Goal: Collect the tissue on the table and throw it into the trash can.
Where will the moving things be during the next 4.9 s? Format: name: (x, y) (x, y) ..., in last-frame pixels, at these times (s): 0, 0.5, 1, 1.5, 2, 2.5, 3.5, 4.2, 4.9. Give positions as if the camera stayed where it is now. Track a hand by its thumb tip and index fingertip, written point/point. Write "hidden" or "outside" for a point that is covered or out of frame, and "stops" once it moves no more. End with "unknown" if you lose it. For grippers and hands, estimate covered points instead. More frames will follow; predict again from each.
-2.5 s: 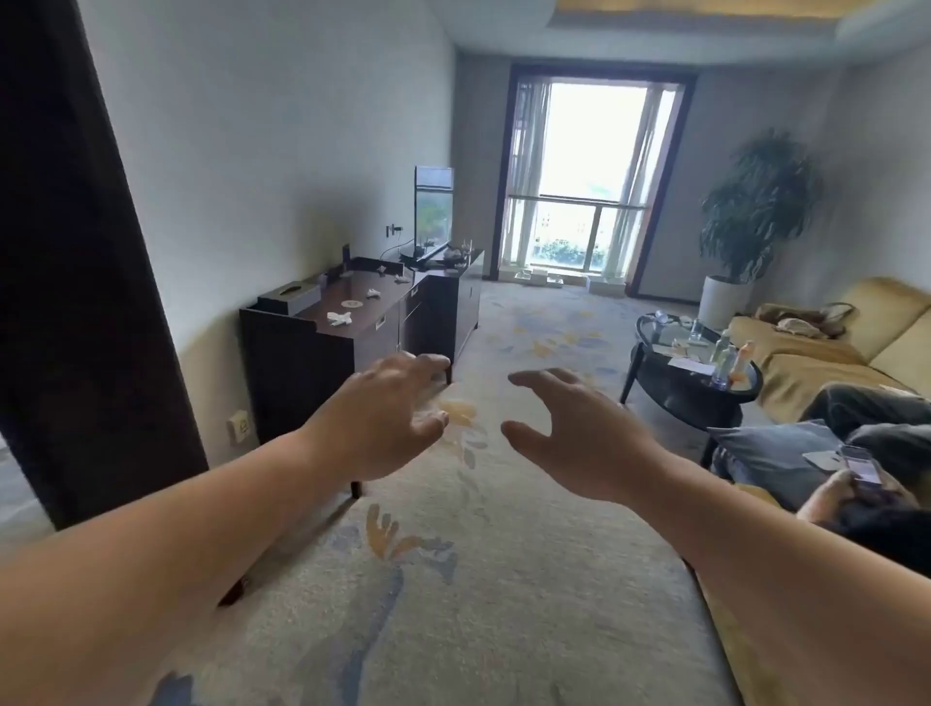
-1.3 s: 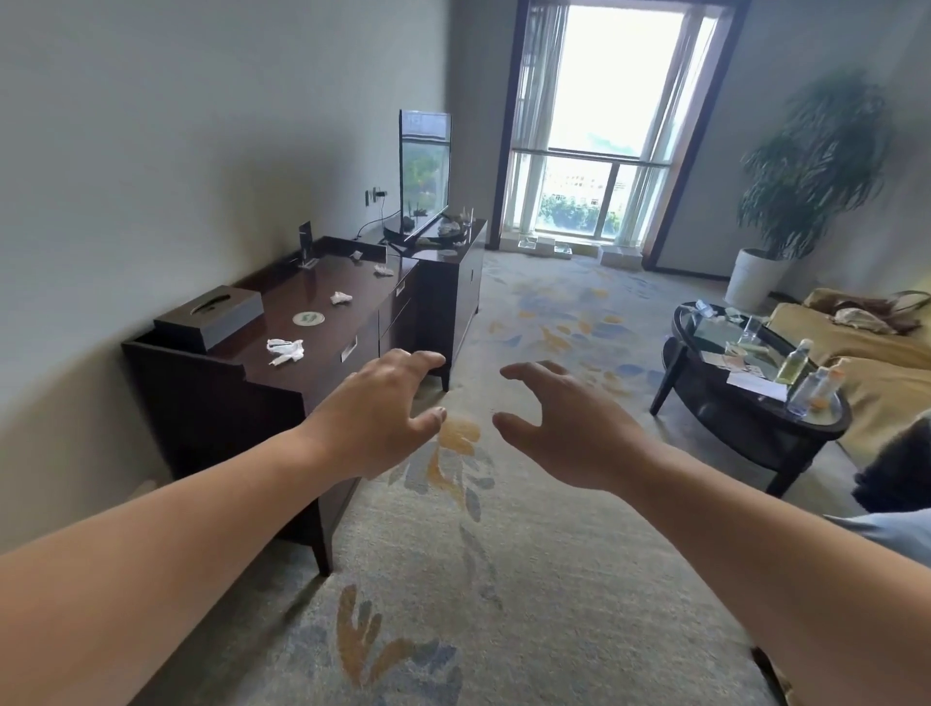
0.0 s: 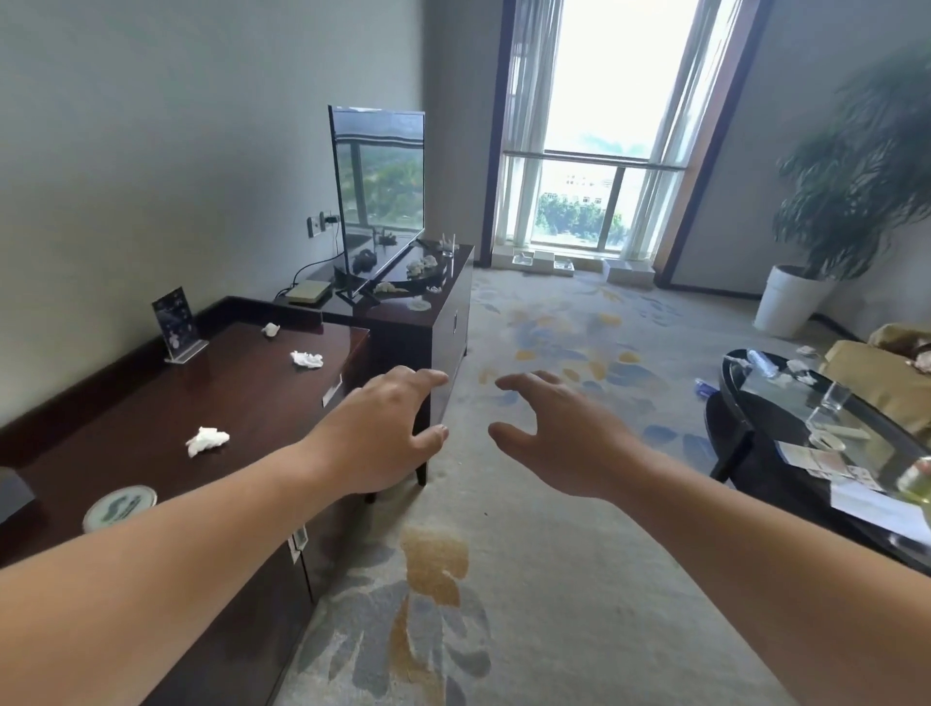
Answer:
small white tissue wad: (271, 329) (271, 329) (271, 329) (271, 329) (271, 329) (271, 329) (276, 338) (250, 341) (223, 379)
left hand: (449, 420)/(449, 363) (424, 330)/(416, 304) (339, 293)/(326, 278) (274, 283)/(258, 270) (281, 304)/(261, 297) (307, 339)/(283, 335) (278, 349)/(284, 347) (250, 355)/(242, 355) (199, 401)/(180, 405)
right hand: (490, 415)/(493, 366) (466, 309)/(460, 286) (379, 282)/(370, 267) (313, 276)/(304, 268) (295, 292)/(280, 290) (291, 319)/(274, 314) (281, 335)/(270, 337) (251, 338)/(249, 346) (221, 378)/(215, 388)

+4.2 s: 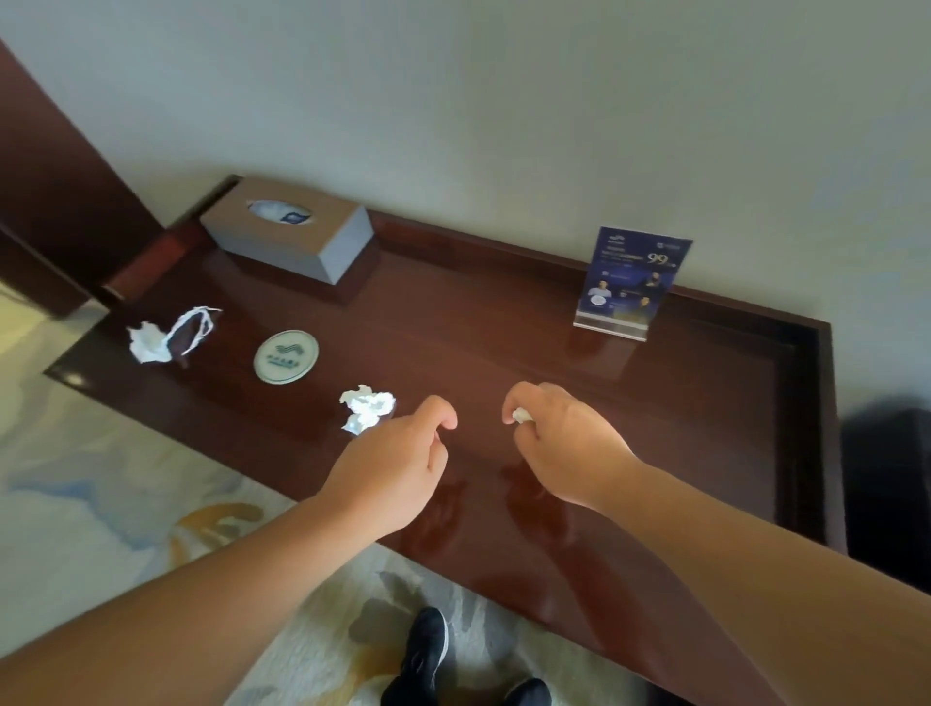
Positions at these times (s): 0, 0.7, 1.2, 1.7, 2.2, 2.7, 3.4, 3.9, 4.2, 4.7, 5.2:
small white tissue wad: (521, 416) (397, 399) hidden hidden hidden hidden hidden hidden hidden hidden hidden
crumpled white tissue: (367, 408) (367, 408) (357, 409) (345, 403) (228, 337) (208, 297) (216, 304) (208, 315) (205, 316) (195, 297) (217, 280)
white tissue with twisted strands: (163, 338) (163, 338) (163, 338) (163, 338) (163, 338) (163, 338) (163, 318) (198, 335) (187, 360) (161, 337) (174, 285)
left hand: (434, 429)/(452, 414) (279, 383)/(289, 360) (246, 386)/(259, 367) (231, 386)/(243, 376) (120, 335)/(135, 341) (73, 324)/(97, 304) (156, 345)/(176, 303) (157, 387)/(171, 356) (161, 346)/(166, 342) (155, 302)/(134, 313) (162, 284)/(149, 281)
right hand: (520, 416)/(505, 417) (386, 396)/(377, 393) (342, 418)/(351, 385) (343, 398)/(334, 400) (198, 338)/(208, 327) (199, 294)/(179, 296) (205, 298)/(189, 299) (194, 307)/(182, 309) (191, 308)/(178, 310) (178, 290)/(165, 290) (196, 272)/(188, 270)

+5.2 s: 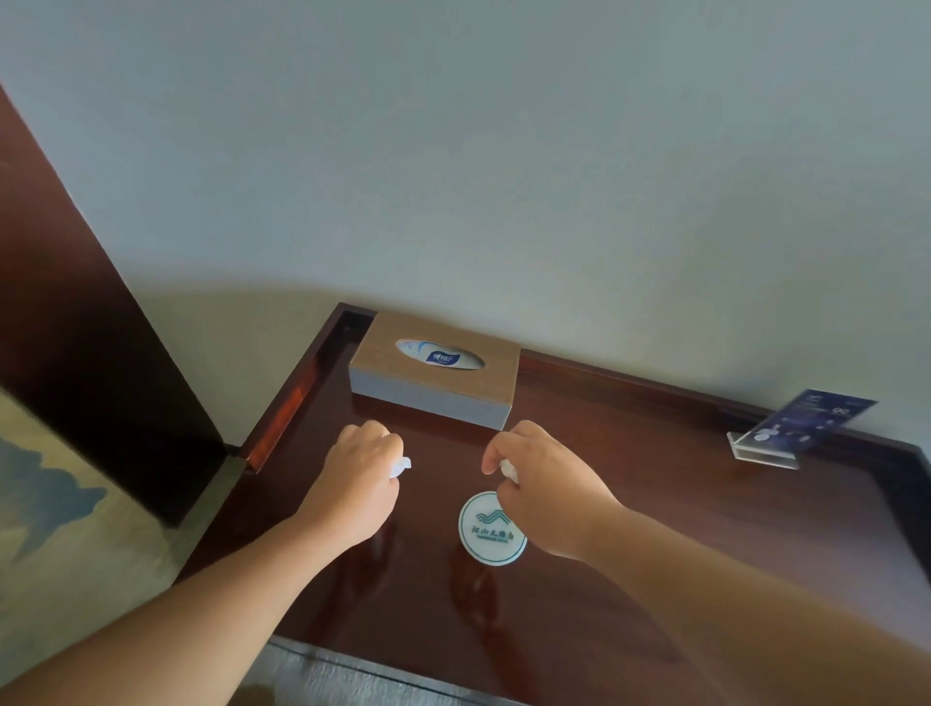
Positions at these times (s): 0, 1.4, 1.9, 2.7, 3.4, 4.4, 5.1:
crumpled white tissue: (509, 470) outside outside hidden hidden outside outside
left hand: (381, 465)/(386, 468) outside outside outside outside outside outside
right hand: (507, 469)/(480, 462) outside outside unknown

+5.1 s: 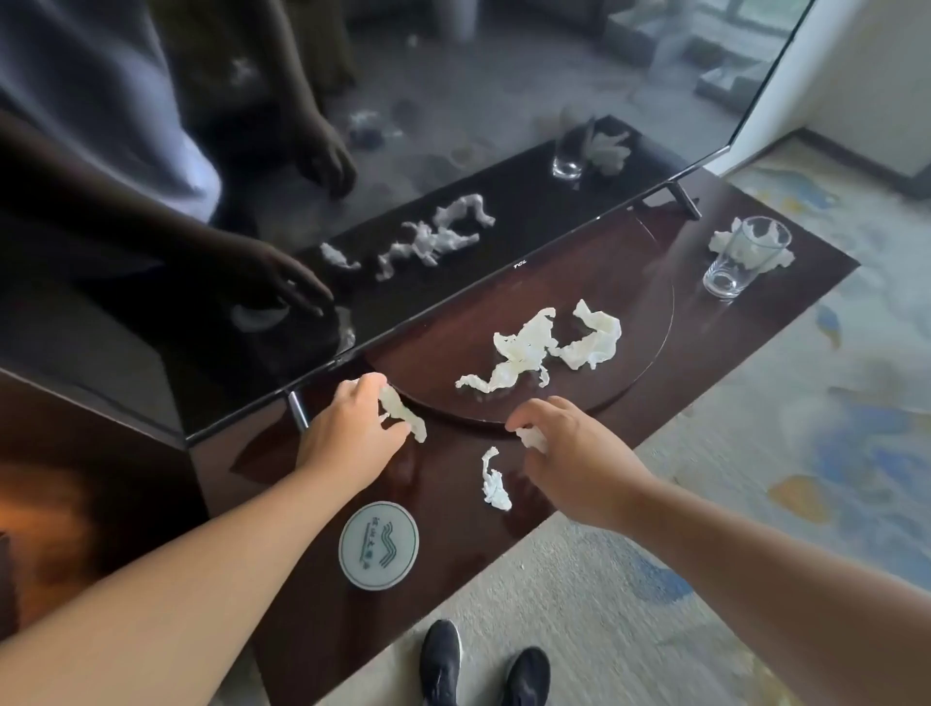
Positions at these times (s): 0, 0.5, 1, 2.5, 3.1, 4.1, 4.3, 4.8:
crumpled white tissue: (531, 437) (509, 436) (498, 439) hidden hidden hidden hidden hidden
long off-white tissue: (397, 408) (398, 408) (408, 417) (403, 444) (436, 390) hidden hidden hidden
small twisted white tissue: (495, 482) (495, 482) (495, 482) (483, 491) (533, 437) hidden hidden hidden
left hand: (406, 419)/(386, 384) (403, 409)/(371, 384) (408, 417)/(390, 412) (392, 448)/(406, 453) (468, 376)/(419, 407) (531, 345)/(531, 318) (530, 352)/(524, 324) (515, 368)/(513, 343)
right hand: (529, 437)/(508, 421) (506, 438)/(485, 421) (498, 441)/(478, 425) (503, 492)/(489, 484) (542, 437)/(523, 428) (649, 316)/(635, 311) (644, 321)/(630, 317) (630, 331)/(616, 330)

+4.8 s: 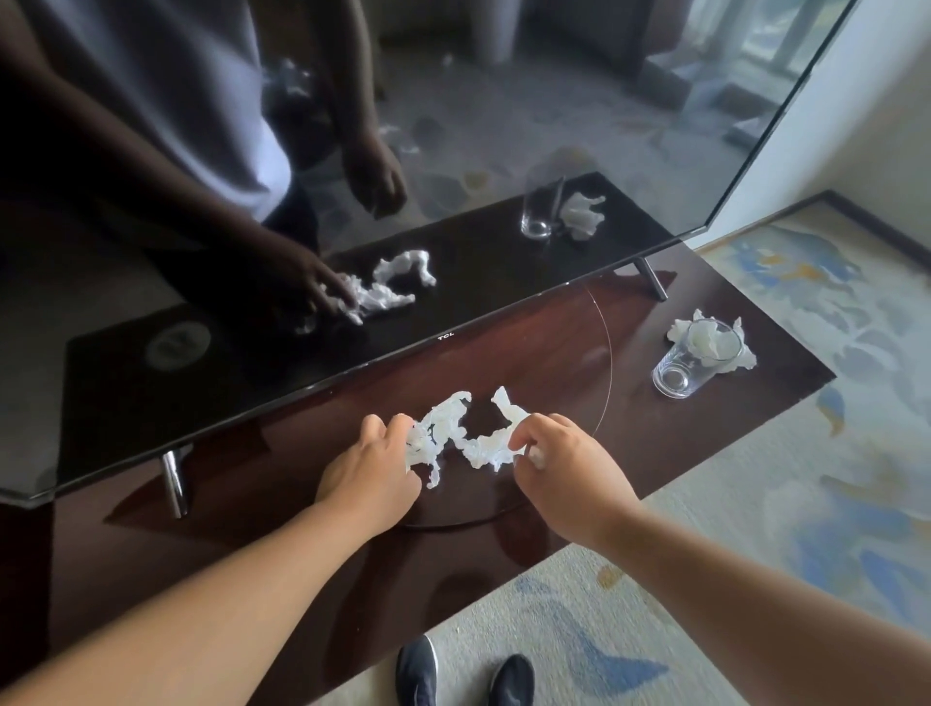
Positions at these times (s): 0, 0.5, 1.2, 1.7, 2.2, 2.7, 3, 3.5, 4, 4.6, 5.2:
large ragged white tissue: (436, 432) (434, 433) (428, 411) (443, 416) (442, 416) (445, 418) (443, 415) (457, 408) (456, 432) (489, 393) (603, 393)
curved crumpled white tissue: (496, 440) (496, 440) (496, 440) (496, 440) (490, 436) (502, 438) (532, 437) (567, 432) (570, 436) (611, 432) (778, 454)
left hand: (401, 463)/(409, 432) (392, 444)/(395, 445) (385, 408)/(387, 403) (430, 396)/(406, 415) (425, 407)/(405, 423) (425, 410)/(409, 425) (426, 398)/(439, 383) (469, 414)/(452, 404) (453, 416)/(455, 411) (486, 393)/(492, 388) (634, 389)/(622, 396)
right hand: (521, 447)/(509, 442) (513, 445)/(502, 440) (538, 417)/(522, 397) (513, 423)/(513, 394) (472, 453)/(500, 394) (521, 435)/(524, 426) (554, 432)/(550, 421) (542, 426)/(561, 429) (567, 428)/(564, 431) (604, 420)/(598, 419) (771, 439)/(755, 430)

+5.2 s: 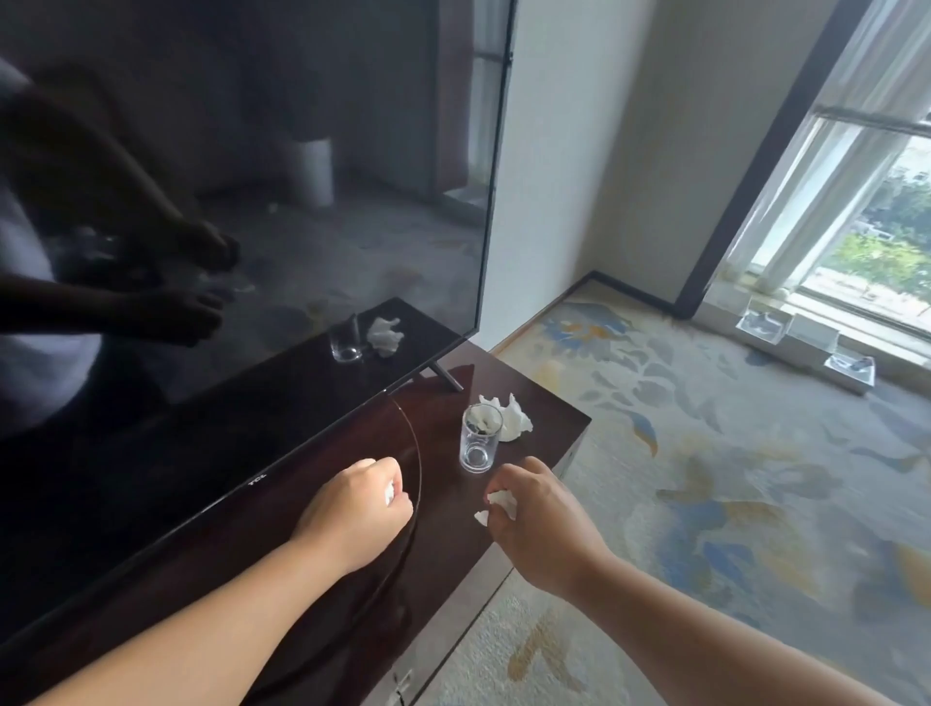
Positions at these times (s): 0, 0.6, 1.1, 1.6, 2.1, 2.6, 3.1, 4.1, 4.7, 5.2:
large ragged white tissue: (390, 493) (517, 476) (521, 409) (534, 370) (552, 391) (529, 394) (513, 416) (484, 452) (482, 460) (487, 452)
curved crumpled white tissue: (499, 505) (608, 461) (589, 410) (586, 367) (573, 361) (537, 368) (523, 388) hidden hidden hidden
left hand: (398, 485)/(391, 495) (528, 463)/(518, 479) (529, 398)/(514, 419) (535, 361)/(537, 377) (546, 389)/(560, 395) (527, 387)/(538, 395) (507, 408)/(520, 416) (480, 441)/(487, 443) (478, 449)/(485, 451) (483, 441)/(490, 443)
right hand: (491, 495)/(483, 491) (596, 455)/(588, 458) (581, 409)/(575, 410) (575, 372)/(575, 373) (566, 367)/(562, 367) (533, 375)/(523, 374) (521, 393)/(508, 394) (511, 416)/(485, 418) (510, 420)/(487, 423) (514, 410)/(498, 416)

